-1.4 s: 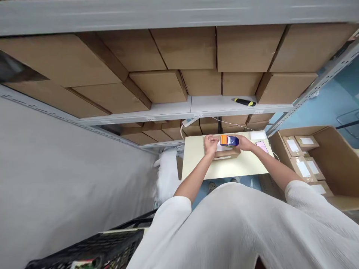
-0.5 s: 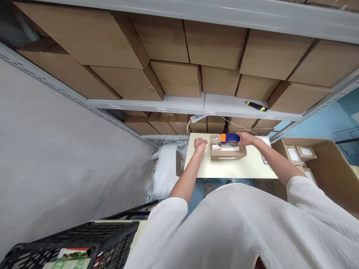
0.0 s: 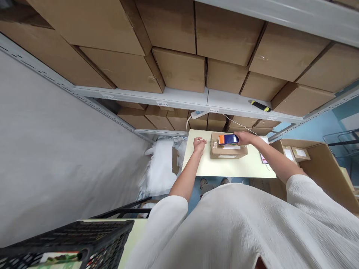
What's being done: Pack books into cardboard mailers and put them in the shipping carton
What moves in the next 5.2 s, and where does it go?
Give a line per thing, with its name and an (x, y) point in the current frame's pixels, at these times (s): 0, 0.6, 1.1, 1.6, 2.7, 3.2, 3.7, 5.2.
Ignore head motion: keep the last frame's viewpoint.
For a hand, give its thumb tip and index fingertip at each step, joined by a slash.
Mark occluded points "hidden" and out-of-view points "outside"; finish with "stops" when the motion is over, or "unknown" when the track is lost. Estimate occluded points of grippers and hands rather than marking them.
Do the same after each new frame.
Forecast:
orange and blue tape dispenser: (228, 139) (227, 140) (226, 140) (227, 141) (261, 143) (253, 145) (250, 144) (235, 103)
left hand: (207, 141)/(201, 138) (211, 144)/(206, 142) (212, 144)/(211, 139) (218, 149)/(216, 135) (214, 149)/(216, 137) (217, 150)/(216, 137) (218, 150)/(218, 137) (219, 152)/(221, 141)
right hand: (237, 145)/(235, 139) (236, 145)/(233, 140) (234, 145)/(232, 140) (235, 146)/(232, 141) (267, 148)/(266, 143) (258, 150)/(256, 145) (258, 147)/(253, 142) (240, 109)/(239, 102)

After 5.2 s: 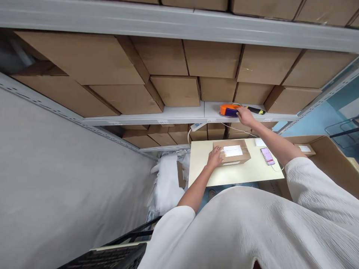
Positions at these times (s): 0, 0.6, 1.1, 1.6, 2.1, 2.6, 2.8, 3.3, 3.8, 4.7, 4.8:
left hand: (222, 159)/(223, 148) (222, 159)/(223, 147) (243, 156)/(247, 147) (261, 152)/(262, 148) (257, 152)/(258, 148) (257, 153)/(258, 149) (259, 150)/(258, 147) (262, 141)/(262, 137) (264, 140)/(263, 137) (251, 139)/(251, 135) (251, 139)/(251, 135)
right hand: (236, 115)/(234, 109) (241, 120)/(240, 110) (274, 139)/(270, 139) (270, 143)/(267, 144) (256, 142)/(256, 142) (256, 142)/(256, 142) (259, 142)/(258, 142) (268, 139)/(267, 140) (268, 139)/(267, 140) (278, 142)/(277, 143) (279, 143)/(277, 142)

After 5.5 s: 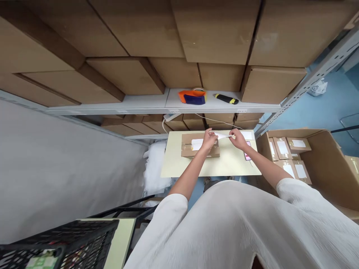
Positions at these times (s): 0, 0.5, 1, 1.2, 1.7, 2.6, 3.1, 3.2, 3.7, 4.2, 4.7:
small cardboard mailer box: (199, 146) (199, 146) (199, 146) (199, 146) (199, 146) (199, 146) (200, 147) (201, 147) (224, 149) (282, 162) (308, 165)
white shipping label: (222, 135) (201, 141) (199, 145) (199, 145) (199, 145) (199, 146) (200, 147) (201, 146) (225, 149) (285, 165) (312, 168)
left hand: (218, 136)/(212, 128) (192, 141)/(191, 135) (192, 144)/(187, 139) (193, 145)/(189, 141) (192, 146)/(192, 141) (198, 155)/(196, 142) (192, 151)/(186, 142) (191, 152)/(187, 143) (215, 154)/(211, 143) (269, 166)/(269, 153) (288, 164)/(295, 154)
right hand: (229, 137)/(229, 135) (205, 141)/(210, 139) (208, 144)/(210, 139) (209, 144)/(211, 138) (210, 145)/(209, 137) (202, 154)/(205, 141) (209, 151)/(218, 141) (210, 152)/(218, 141) (233, 157)/(238, 147) (291, 176)/(300, 167) (315, 180)/(326, 174)

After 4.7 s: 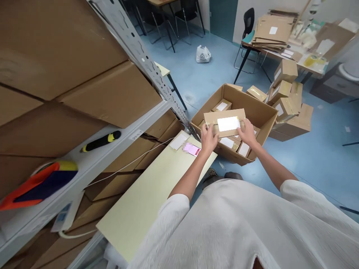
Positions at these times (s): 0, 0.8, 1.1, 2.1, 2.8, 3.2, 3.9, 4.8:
small cardboard mailer box: (227, 123) (237, 111) (236, 107) (231, 108) stops
white shipping label: (228, 124) (239, 109) (236, 105) (231, 106) stops
left hand: (217, 135)/(214, 124) (230, 122)/(229, 118) (231, 122)/(230, 118) (228, 123)/(227, 120) (225, 123)/(225, 122) (223, 122)/(223, 120) (199, 135)/(198, 131) outside
right hand: (238, 128)/(240, 118) (246, 112)/(247, 106) (242, 106)/(240, 99) (230, 116)/(236, 110) (233, 113)/(239, 110) (233, 117)/(237, 113) (207, 128)/(205, 125) outside

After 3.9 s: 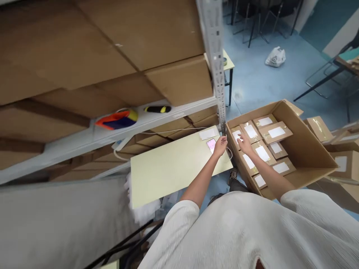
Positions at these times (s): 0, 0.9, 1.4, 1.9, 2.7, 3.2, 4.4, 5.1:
thin yellow book: hidden outside outside outside outside outside (138, 193) (150, 173)
left hand: (226, 142)/(227, 138) (125, 252)/(120, 248) outside outside outside outside (132, 205)/(135, 196) (143, 185)/(148, 177)
right hand: (237, 139)/(237, 135) (134, 228)/(132, 225) outside outside outside outside (151, 189)/(147, 188) (159, 181)/(158, 177)

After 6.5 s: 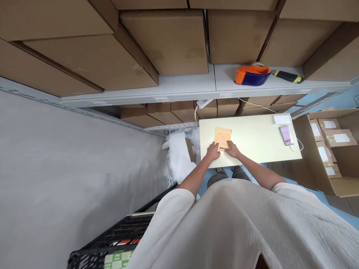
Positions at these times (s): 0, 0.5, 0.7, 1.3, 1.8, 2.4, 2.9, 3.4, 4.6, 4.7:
thin yellow book: (223, 138) (223, 140) (227, 141) (216, 141) (217, 140) (227, 138) (218, 138) (216, 135) (207, 132) (207, 132)
left hand: (219, 153)/(218, 144) (219, 154)/(219, 147) (223, 151)/(224, 146) (209, 142)/(209, 140) (213, 150)/(212, 144) (221, 144)/(222, 141) (211, 146)/(211, 141) (213, 156)/(216, 147) (218, 152)/(217, 142) (217, 151)/(217, 142)
right hand: (226, 149)/(226, 141) (229, 143)/(230, 140) (232, 142)/(232, 141) (227, 144)/(225, 144) (225, 146)/(224, 143) (230, 140)/(233, 140) (221, 148)/(219, 146) (224, 156)/(220, 147) (256, 90)/(258, 78) (257, 83)/(260, 72)

